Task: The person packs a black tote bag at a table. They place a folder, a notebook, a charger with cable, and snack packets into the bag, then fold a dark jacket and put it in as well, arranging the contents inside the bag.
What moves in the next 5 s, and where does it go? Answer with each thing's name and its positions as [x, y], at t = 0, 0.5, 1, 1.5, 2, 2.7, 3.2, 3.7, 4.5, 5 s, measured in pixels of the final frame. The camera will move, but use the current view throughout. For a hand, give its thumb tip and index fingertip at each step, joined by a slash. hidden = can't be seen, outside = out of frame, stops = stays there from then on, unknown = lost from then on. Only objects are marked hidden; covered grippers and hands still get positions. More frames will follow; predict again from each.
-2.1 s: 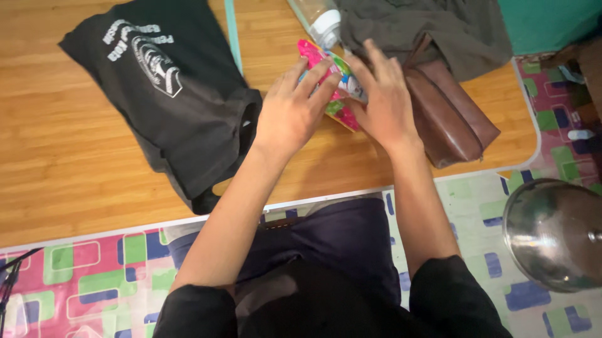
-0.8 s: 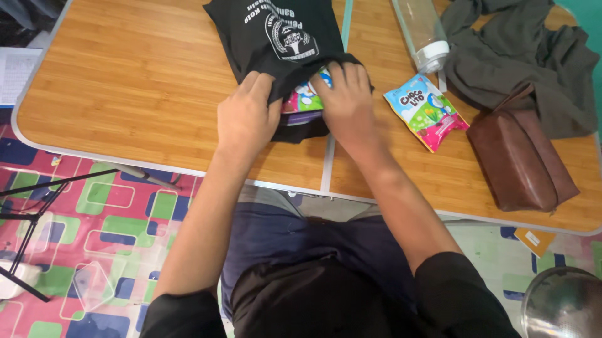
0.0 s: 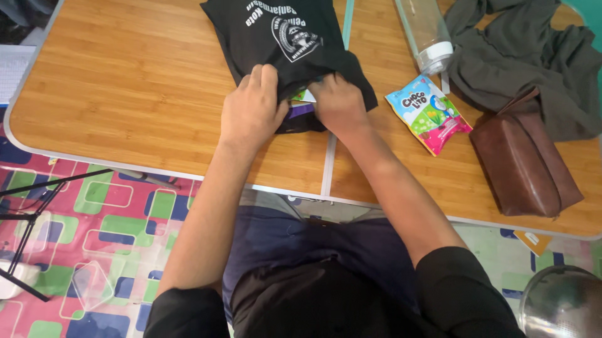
colorful Choco Lito snack packet: [428, 114] [428, 114] [428, 114] [428, 114] [433, 101] [344, 166] [298, 99] [301, 99] [304, 100] hidden
left hand: [285, 101]/[271, 79] [276, 85]/[281, 68] [284, 94]/[288, 62] [302, 99]/[300, 63] [354, 117]/[371, 86] [291, 94]/[293, 76] [290, 76]/[281, 64] [283, 98]/[283, 75] [275, 89]/[278, 76] [287, 103]/[289, 99]
right hand: [319, 94]/[311, 87] [317, 76]/[312, 76] [312, 81]/[305, 79] [314, 125]/[312, 110] [413, 130]/[445, 87] [366, 164]/[349, 144] [310, 97]/[298, 85] [297, 87]/[297, 85] [307, 113]/[300, 99] [306, 83]/[307, 76]

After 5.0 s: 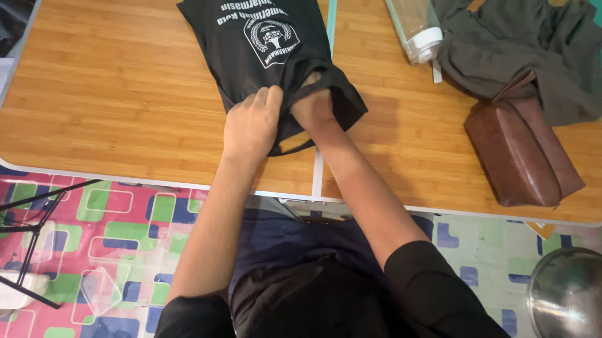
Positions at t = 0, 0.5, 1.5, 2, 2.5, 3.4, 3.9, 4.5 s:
black tote bag with white print: [271, 58] [270, 59] [244, 61] [257, 60] [263, 56] [266, 57] [269, 63] [270, 72]
brown leather pouch: [521, 150] [521, 150] [505, 115] [345, 153] [297, 109] [295, 135] hidden hidden
left hand: [270, 107]/[272, 102] [299, 122]/[292, 78] [354, 102]/[349, 87] [262, 123]/[251, 94] [241, 99]/[232, 84] [275, 128]/[269, 101] [274, 146]/[263, 136] [257, 139]/[247, 141]
right hand: [290, 84]/[290, 76] [322, 136]/[317, 117] [474, 120]/[535, 95] [351, 164]/[332, 127] [306, 111]/[288, 80] [279, 84]/[275, 68] [283, 125]/[281, 105] [279, 124]/[291, 98]

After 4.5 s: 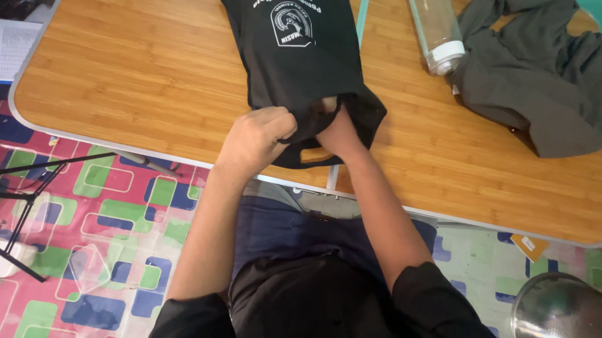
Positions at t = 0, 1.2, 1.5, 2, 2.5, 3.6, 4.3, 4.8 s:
black tote bag with white print: [301, 64] [296, 52] [293, 53] [290, 60] [274, 65] stops
dark folded glasses: hidden hidden hidden hidden hidden [513, 119] [451, 94] [410, 79]
dark grey jacket with yellow zipper: [531, 75] [531, 75] [531, 75] [531, 75] [544, 75] hidden [587, 91] [561, 86]
left hand: [289, 131]/[281, 132] [300, 114]/[305, 87] [303, 106]/[304, 89] [385, 129]/[378, 103] [446, 116]/[463, 87] [495, 125]/[502, 81] [422, 99]/[434, 88] [400, 83]/[397, 61]
right hand: [305, 118]/[321, 93] [355, 107]/[381, 72] [392, 102]/[391, 83] [404, 123]/[416, 97] [523, 118]/[540, 100] unknown

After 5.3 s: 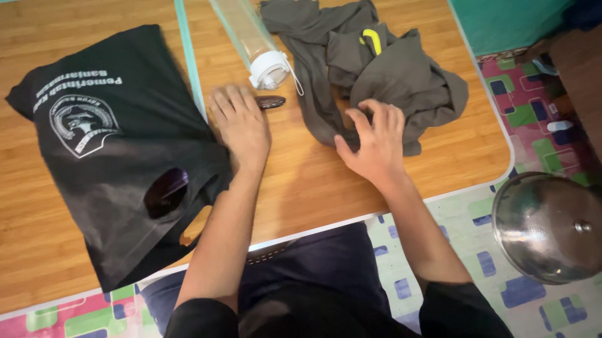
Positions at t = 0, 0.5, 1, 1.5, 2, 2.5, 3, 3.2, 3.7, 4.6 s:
black tote bag with white print: [115, 148] [115, 148] [144, 129] [136, 119] [139, 118] [143, 119] [143, 123] [145, 123] [143, 122] [136, 133]
dark folded glasses: [263, 102] [282, 124] [279, 163] hidden hidden hidden hidden hidden hidden hidden
dark grey jacket with yellow zipper: [376, 75] [364, 81] stops
left hand: [253, 104]/[240, 86] [273, 143]/[274, 123] [146, 172]/[121, 135] [155, 123]/[144, 111] [170, 115]/[167, 97] [179, 116]/[175, 98] [193, 112]/[195, 101] [198, 126]/[192, 121] [193, 128]/[189, 119] [209, 146]/[201, 122]
right hand: [338, 136]/[345, 112] [284, 137]/[277, 115] [258, 170]/[256, 160] [203, 149]/[211, 135] [221, 125]/[230, 126] [215, 146]/[211, 124] [230, 134]/[230, 137] [225, 138]/[223, 135] [225, 126]/[220, 121] [258, 147]/[260, 143]

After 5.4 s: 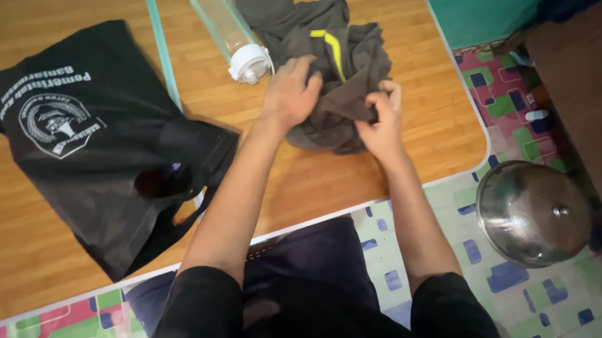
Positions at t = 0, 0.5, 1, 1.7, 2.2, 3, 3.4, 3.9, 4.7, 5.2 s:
dark grey jacket with yellow zipper: [331, 75] [302, 68] [273, 63] [278, 67] [277, 73] [262, 88] [261, 90] [274, 90] [258, 88] [271, 84]
clear water bottle with white cap: [229, 33] [230, 19] [209, 27] [189, 39] stops
left hand: [318, 77]/[313, 56] [282, 75]/[269, 54] [218, 84]/[219, 50] [260, 78]/[240, 53] [255, 69]/[254, 52] [256, 64]/[255, 87] [237, 58]/[245, 69] [254, 108]/[260, 78] [237, 89]/[244, 62] [247, 72]/[216, 55]
right hand: [356, 112]/[368, 103] [317, 102]/[330, 94] [302, 80]/[313, 77] [314, 153]/[314, 136] [301, 73]/[306, 38] [279, 86]/[278, 60] [279, 94]/[267, 75] [303, 67]/[292, 64] [272, 95]/[273, 80] [317, 21]/[319, 21]

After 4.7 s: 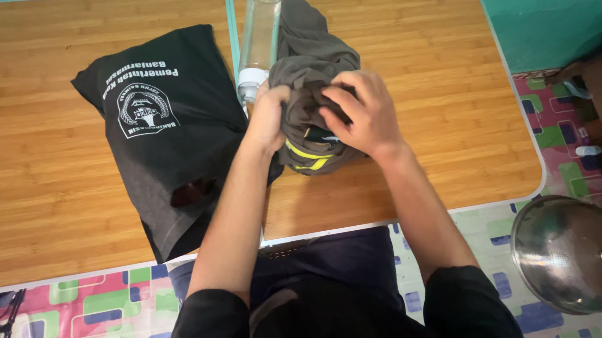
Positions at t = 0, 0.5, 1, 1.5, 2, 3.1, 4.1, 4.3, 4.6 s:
dark grey jacket with yellow zipper: [322, 99] [333, 95] [331, 90] [339, 87] [320, 96] [322, 92] [316, 94] [325, 89] [328, 88]
left hand: [291, 96]/[301, 71] [304, 81]/[276, 62] [318, 145]/[322, 127] [311, 96]/[305, 87] [255, 43]/[249, 44] [283, 150]/[282, 136] [279, 138]/[271, 126] [295, 150]/[280, 130] [285, 134]/[276, 126]
right hand: [328, 105]/[333, 92] [382, 41]/[383, 41] outside/[407, 5] [335, 117]/[338, 96] [361, 130]/[366, 124] [332, 108]/[332, 103] [380, 93]/[372, 83] [321, 121]/[301, 111] [320, 105]/[306, 98]

